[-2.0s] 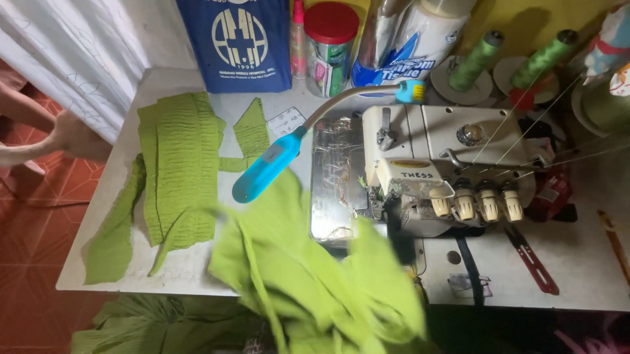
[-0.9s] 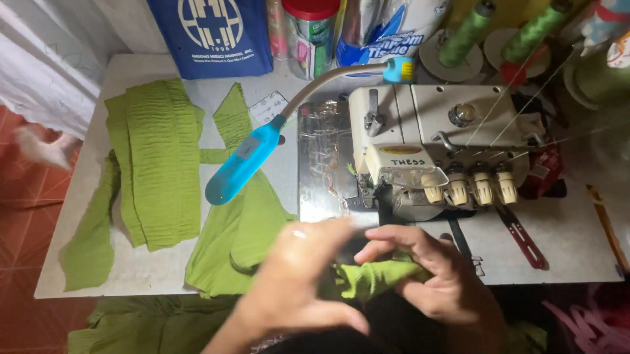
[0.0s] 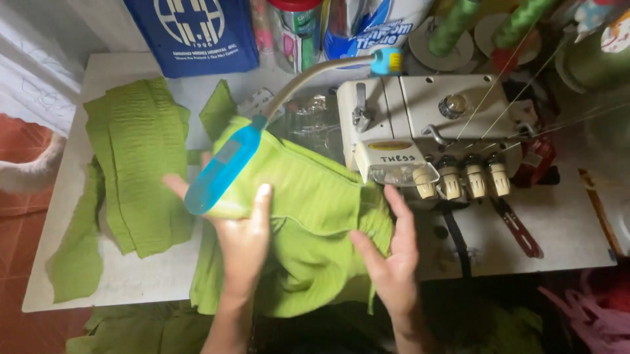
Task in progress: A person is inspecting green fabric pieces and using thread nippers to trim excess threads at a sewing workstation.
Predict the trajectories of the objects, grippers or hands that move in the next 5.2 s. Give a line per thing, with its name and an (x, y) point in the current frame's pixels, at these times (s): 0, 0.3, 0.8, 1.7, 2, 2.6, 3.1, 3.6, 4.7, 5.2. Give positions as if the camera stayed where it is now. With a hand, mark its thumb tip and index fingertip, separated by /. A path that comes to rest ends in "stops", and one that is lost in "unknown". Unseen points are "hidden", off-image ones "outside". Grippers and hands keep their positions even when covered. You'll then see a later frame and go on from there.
green sewn garment: (290, 226) (289, 243) (296, 236) (292, 244) (296, 249) (302, 242) (301, 256) (301, 250) (283, 248) (281, 235)
left hand: (262, 196)/(204, 189) (320, 223)/(336, 208) (316, 206)/(321, 182) (301, 207)/(302, 199) (304, 201)/(315, 197) (274, 256)/(282, 245) (337, 211)/(339, 209) (342, 207)/(343, 205) (340, 214)/(347, 208) (369, 241)/(365, 204)
right hand: (354, 238)/(386, 194) (353, 254)/(389, 219) (358, 238)/(357, 216) (327, 258)/(350, 269) (324, 265)/(323, 259) (326, 279)/(317, 274) (367, 261)/(376, 257) (367, 261)/(371, 276) (355, 272)/(355, 268) (367, 265)/(365, 259)

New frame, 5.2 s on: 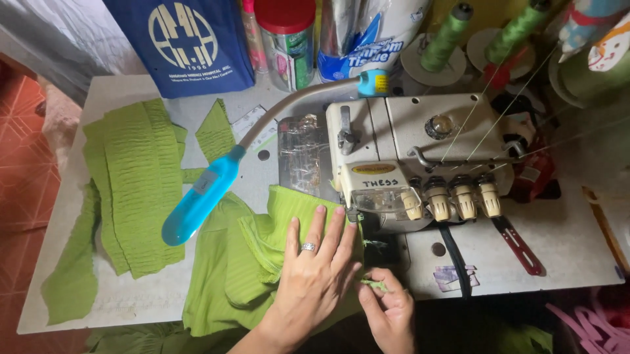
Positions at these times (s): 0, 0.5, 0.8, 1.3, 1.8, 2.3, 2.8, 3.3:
green sewn garment: (271, 256) (282, 268) (287, 264) (294, 264) (267, 256) (270, 246) (285, 230) (239, 233)
left hand: (359, 262)/(353, 225) (314, 197)/(320, 195) (333, 199)/(327, 191) (300, 199)/(294, 205) (355, 259)/(357, 233) (348, 260)/(364, 229) (275, 177)/(248, 147) (76, 241)/(34, 218)
right hand: (360, 285)/(359, 279) (360, 281)/(363, 270) (359, 279)/(361, 268) (358, 277)/(360, 266) (359, 282)/(355, 270) (360, 277)/(358, 289) (346, 278)/(365, 298) (348, 302)/(352, 286)

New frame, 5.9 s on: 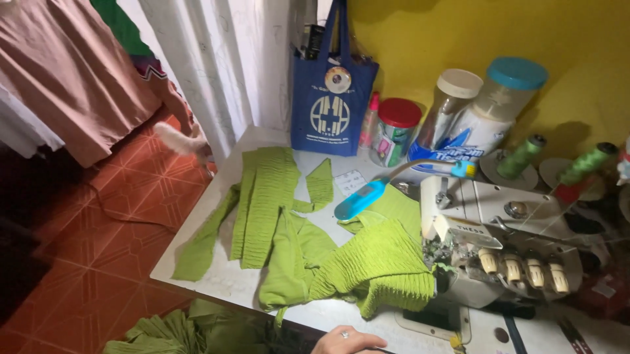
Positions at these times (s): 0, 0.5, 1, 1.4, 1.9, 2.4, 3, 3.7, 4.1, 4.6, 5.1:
green sewn garment: (345, 256) (345, 256) (345, 256) (345, 256) (345, 256) (345, 256) (345, 256) (348, 256) (355, 260) (357, 258) (366, 257)
long green fabric strap: hidden hidden (294, 337) (343, 340) (357, 254) (346, 238) (346, 238) (345, 238) (342, 242) (343, 241) (323, 225)

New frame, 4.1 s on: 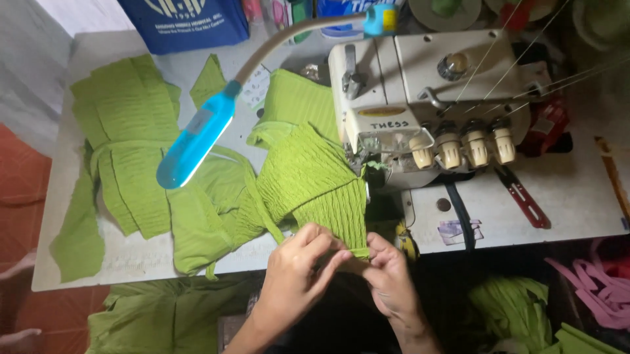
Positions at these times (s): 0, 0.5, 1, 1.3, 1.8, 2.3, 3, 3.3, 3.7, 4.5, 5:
green sewn garment: (276, 182) (277, 180) (286, 175) (286, 181) (280, 186) (276, 182) (266, 181) (254, 173) (245, 174) (245, 175) (240, 173)
long green fabric strap: (246, 172) (245, 171) (215, 158) (218, 154) (231, 176) (230, 173) (225, 169) (217, 172) (218, 173) (165, 138) (165, 138)
red thread nippers: (525, 199) (525, 199) (525, 199) (525, 199) (525, 199) (525, 199) (525, 199) (525, 199) (525, 199) (515, 185) (432, 216)
left hand: (348, 253)/(340, 250) (353, 244)/(338, 244) (302, 178)/(280, 169) (301, 147)/(289, 149) (345, 264)/(361, 259) (359, 264)/(363, 255) (325, 251)/(348, 230) (332, 226)/(347, 210) (323, 194)/(338, 182) (317, 162)/(333, 133) (298, 145)/(305, 116)
right hand: (343, 261)/(348, 242) (360, 259)/(348, 242) (361, 242)/(355, 254) (361, 245)/(357, 257) (373, 240)/(366, 258) (380, 245)/(369, 258) (355, 230)/(345, 225) (359, 206)/(353, 224) (371, 194)/(360, 223) (519, 199)/(522, 196) (418, 219)/(443, 207)

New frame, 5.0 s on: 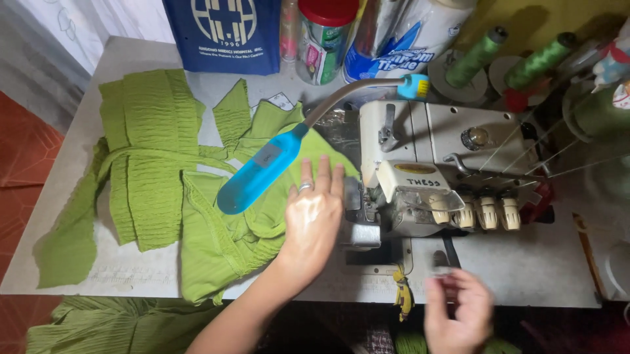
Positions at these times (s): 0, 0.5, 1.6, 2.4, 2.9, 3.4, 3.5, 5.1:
green sewn garment: (261, 206) (247, 225) (250, 239) (250, 239) (251, 241) (262, 264) stops
long green fabric strap: (197, 159) (197, 159) (177, 159) (303, 331) (324, 338) outside (393, 342) hidden
red thread nippers: (445, 280) (366, 247) (536, 277) stops
left hand: (323, 190)/(335, 164) (317, 235)/(326, 205) (228, 192)/(246, 183) (215, 335)/(193, 314) outside/(311, 347) (323, 349)/(325, 351) outside (281, 327)/(276, 325)
right hand: (430, 280)/(455, 272) (365, 239)/(363, 232) outside/(331, 353) (288, 343)/(276, 339) outside outside (478, 348)/outside unknown

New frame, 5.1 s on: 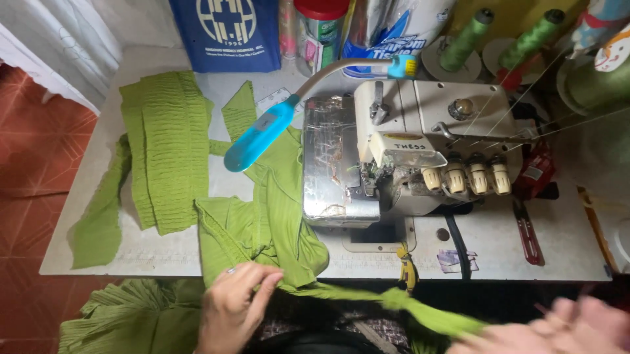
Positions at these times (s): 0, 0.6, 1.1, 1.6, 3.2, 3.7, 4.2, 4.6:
green sewn garment: (264, 226) (148, 347) (126, 345) hidden hidden hidden hidden hidden
small green ribbed fabric piece: hidden hidden hidden hidden (452, 342) (443, 332) outside outside
left hand: (284, 281)/(279, 280) outside unknown

